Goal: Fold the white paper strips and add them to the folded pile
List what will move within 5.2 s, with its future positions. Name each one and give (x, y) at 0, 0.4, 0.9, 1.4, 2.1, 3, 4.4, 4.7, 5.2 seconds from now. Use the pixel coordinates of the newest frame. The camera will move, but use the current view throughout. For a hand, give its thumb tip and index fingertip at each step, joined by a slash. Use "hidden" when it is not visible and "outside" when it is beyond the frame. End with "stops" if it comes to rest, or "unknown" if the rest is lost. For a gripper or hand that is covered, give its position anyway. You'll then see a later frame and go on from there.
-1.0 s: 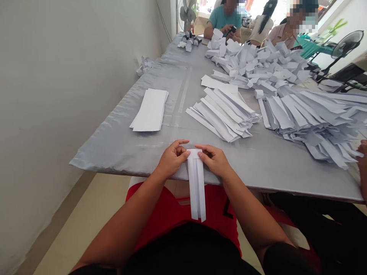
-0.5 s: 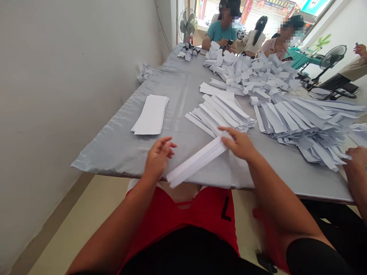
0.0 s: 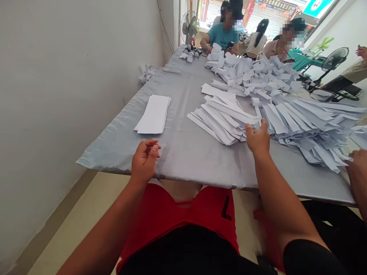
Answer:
white paper strip: (154, 114) (154, 114) (157, 114) (158, 114) (195, 144) stops
left hand: (157, 145)/(157, 142) (154, 135)/(153, 129) (149, 131)/(148, 135) (154, 132)/(157, 134) (190, 169)/(187, 172) (186, 169)/(191, 162) (194, 183)/(197, 172) stops
right hand: (244, 127)/(258, 121) (240, 143)/(251, 133) (240, 144)/(244, 136) (242, 144)/(243, 136) (200, 168)/(199, 171) (202, 165)/(199, 163) (204, 163)/(199, 160) (204, 164)/(198, 162) (203, 165)/(197, 163)

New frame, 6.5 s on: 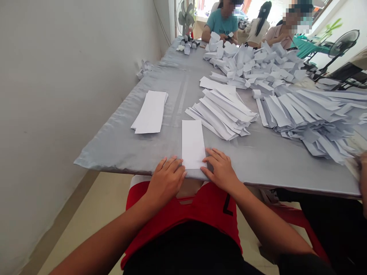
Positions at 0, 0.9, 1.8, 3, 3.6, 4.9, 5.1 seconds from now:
white paper strip: (193, 143) (211, 160) (208, 158) stops
left hand: (183, 172)/(188, 167) (187, 174)/(183, 176) (190, 180)/(196, 172) (189, 182)/(195, 166) (177, 179)/(185, 166) (186, 164)/(194, 157) (184, 164)/(194, 156)
right hand: (202, 166)/(202, 162) (207, 169)/(205, 168) (206, 160)/(207, 162) (210, 179)/(204, 167) (239, 175)/(234, 167) (215, 160)/(212, 155) (215, 161)/(212, 156)

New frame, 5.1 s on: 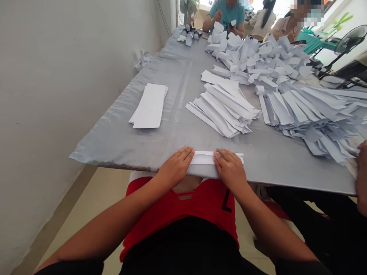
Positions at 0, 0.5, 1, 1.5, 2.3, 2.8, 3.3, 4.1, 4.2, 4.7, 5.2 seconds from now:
white paper strip: (209, 157) (208, 158) (208, 158) (206, 158) (209, 159) (207, 158) (209, 165) (191, 188) (191, 190) (193, 187) (194, 183)
left hand: (184, 161)/(194, 153) (184, 160)/(193, 153) (185, 161)/(193, 153) (176, 160)/(184, 151) (185, 162)/(188, 153) (179, 162)/(182, 152) (182, 152)/(179, 142) (190, 149)/(191, 148) (189, 149)/(190, 149) (192, 150)/(190, 150) (193, 149)/(192, 139)
right hand: (216, 158)/(212, 153) (212, 161)/(201, 154) (212, 167)/(199, 154) (235, 167)/(226, 156) (238, 166)/(230, 155) (214, 162)/(213, 151) (203, 172)/(204, 170) (198, 149)/(196, 147) (198, 150)/(196, 149) (197, 151)/(194, 151) (191, 159)/(188, 147)

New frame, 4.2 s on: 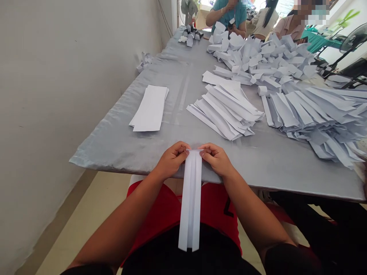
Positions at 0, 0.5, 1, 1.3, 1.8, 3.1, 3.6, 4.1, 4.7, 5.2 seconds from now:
white paper strip: (192, 196) (193, 192) (195, 188) (185, 176) (242, 97) (242, 101) hidden hidden hidden hidden
white paper strip: (150, 108) (150, 108) (150, 108) (150, 108) (150, 108) (150, 106) (191, 141) stops
left hand: (190, 152)/(191, 153) (193, 154)/(191, 154) (193, 153)/(193, 141) (185, 145)/(188, 140) (159, 138)/(161, 136) (150, 129)/(155, 131) (191, 163)/(194, 161) (192, 172)/(196, 167) (193, 183)/(197, 168) (193, 181)/(197, 168)
right hand: (199, 154)/(197, 152) (198, 155)/(195, 154) (192, 163)/(189, 150) (206, 150)/(197, 142) (268, 99)/(272, 100) (235, 146)/(232, 140) (196, 165)/(194, 162) stops

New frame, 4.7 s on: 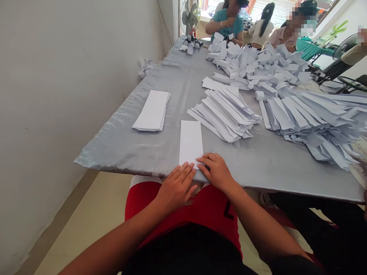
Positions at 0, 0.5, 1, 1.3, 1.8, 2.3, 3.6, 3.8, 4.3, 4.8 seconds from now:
white paper strip: (192, 144) (191, 144) (189, 138) (188, 133) (187, 134) (187, 133) (195, 154) (199, 159) (202, 156) (201, 155)
left hand: (194, 184)/(197, 170) (193, 182)/(197, 169) (192, 178)/(195, 161) (193, 173)/(191, 155) (183, 168)/(182, 156) (174, 162)/(178, 156) (183, 173)/(190, 174) (176, 168)/(177, 173) (176, 164)/(177, 168) (179, 168)/(188, 163)
right hand: (198, 164)/(195, 160) (199, 165)/(195, 162) (196, 171)/(191, 162) (192, 164)/(188, 156) (191, 162)/(187, 156) (199, 162)/(193, 157) (198, 173)/(193, 162) (207, 165)/(203, 163) (209, 162)/(206, 164) (208, 157)/(206, 157)

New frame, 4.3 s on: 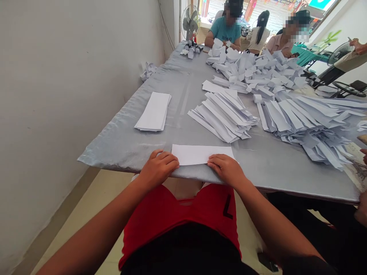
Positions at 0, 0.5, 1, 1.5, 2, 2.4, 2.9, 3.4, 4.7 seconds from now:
white paper strip: (202, 155) (201, 154) (201, 155) (202, 155) (203, 155) (204, 155) (201, 156) (204, 159) (205, 162)
left hand: (176, 164)/(177, 167) (179, 167)/(188, 163) (189, 179)/(191, 165) (188, 178)/(191, 165) (176, 172)/(181, 163) (173, 172)/(176, 162) (173, 173)/(176, 163) (185, 157)/(184, 148) (185, 161)/(197, 157)
right hand: (209, 162)/(206, 163) (208, 157)/(206, 158) (204, 169)/(200, 159) (209, 171)/(206, 161) (226, 172)/(222, 163) (211, 170)/(208, 159) (228, 171)/(227, 161) (203, 162)/(205, 149) (205, 164)/(200, 158)

